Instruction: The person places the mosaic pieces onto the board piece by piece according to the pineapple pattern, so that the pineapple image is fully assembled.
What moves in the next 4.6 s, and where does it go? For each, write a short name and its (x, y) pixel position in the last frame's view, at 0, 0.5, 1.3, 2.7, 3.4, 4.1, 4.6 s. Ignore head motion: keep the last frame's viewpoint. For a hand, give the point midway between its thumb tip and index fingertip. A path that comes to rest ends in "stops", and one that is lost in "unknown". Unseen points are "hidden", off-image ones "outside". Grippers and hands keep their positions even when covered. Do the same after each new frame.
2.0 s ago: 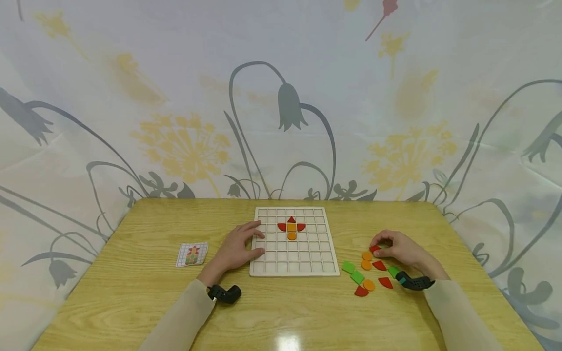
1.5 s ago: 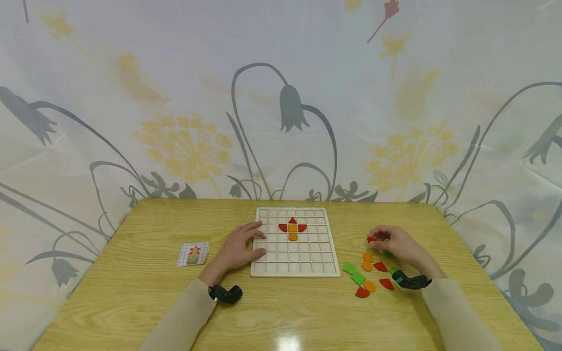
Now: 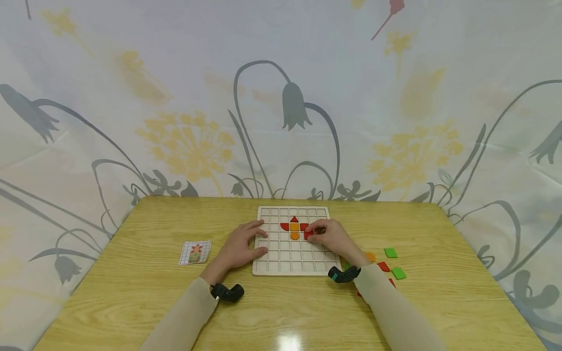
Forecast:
red quarter-circle tile: (384, 266) (384, 266) (384, 266) (384, 266) (383, 264) (376, 245) (332, 236)
right hand: (308, 235) (307, 236) (308, 236) (382, 258) (382, 263) (374, 246) (334, 235)

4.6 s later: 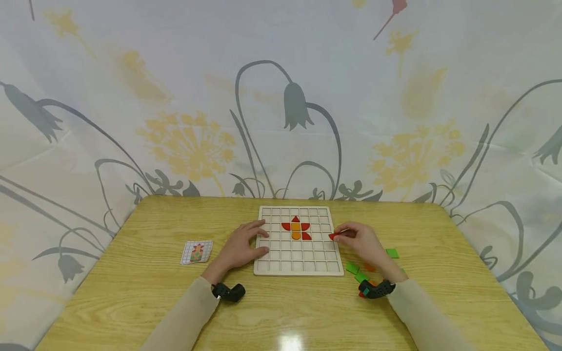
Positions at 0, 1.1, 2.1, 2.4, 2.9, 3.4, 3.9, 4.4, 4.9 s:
red quarter-circle tile: (334, 236) (289, 229) (285, 236) stops
right hand: (335, 236) (290, 230) (287, 236) (286, 237) (288, 237) (311, 224) (367, 227) (393, 242) (393, 248)

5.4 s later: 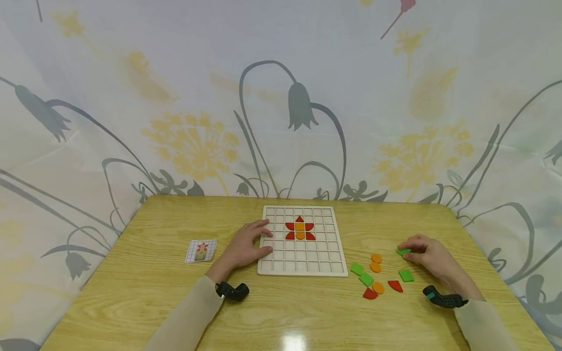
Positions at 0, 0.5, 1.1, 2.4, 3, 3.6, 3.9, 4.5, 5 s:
green square tile: (403, 252) (396, 241) (341, 236) (300, 244) stops
right hand: (400, 251) (394, 240) (344, 237) (304, 246) (305, 247) (305, 247) (308, 240) (359, 238) (372, 250)

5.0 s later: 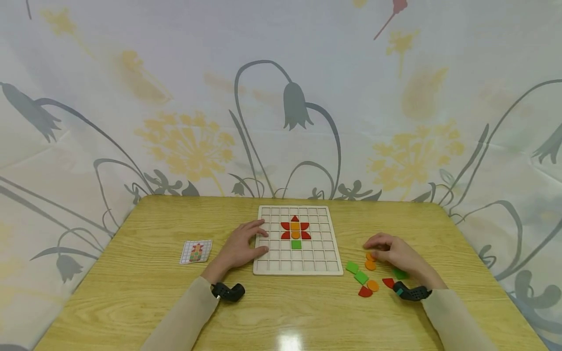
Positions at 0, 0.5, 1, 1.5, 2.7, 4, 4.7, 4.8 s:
orange round tile: (370, 256) (370, 256) (369, 255) (374, 243) (315, 246) (307, 245) stops
right hand: (367, 249) (368, 252) (369, 253) (374, 241) (317, 245) (311, 244) (364, 247) (367, 250)

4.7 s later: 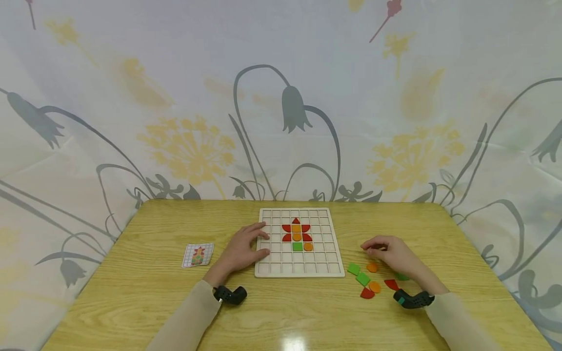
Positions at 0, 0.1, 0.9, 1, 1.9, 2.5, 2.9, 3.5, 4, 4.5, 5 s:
orange round tile: (372, 267) (372, 267) (374, 263) (372, 262) (344, 245) (300, 244) (289, 245) stops
right hand: (365, 248) (369, 251) (371, 260) (371, 258) (344, 246) (301, 244) (291, 245) (287, 247) (289, 244) (319, 244) (361, 263)

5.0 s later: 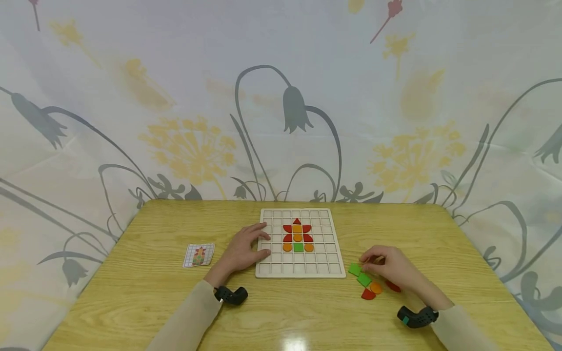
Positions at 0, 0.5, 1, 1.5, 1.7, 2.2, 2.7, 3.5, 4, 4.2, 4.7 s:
orange round tile: (376, 288) (375, 287) (378, 288) (374, 266) (366, 260) (335, 254) (311, 251) (297, 257) stops
right hand: (362, 264) (373, 284) (378, 285) (377, 265) (366, 257) (336, 251) (313, 250) (299, 256) (300, 257) (300, 257) (313, 249)

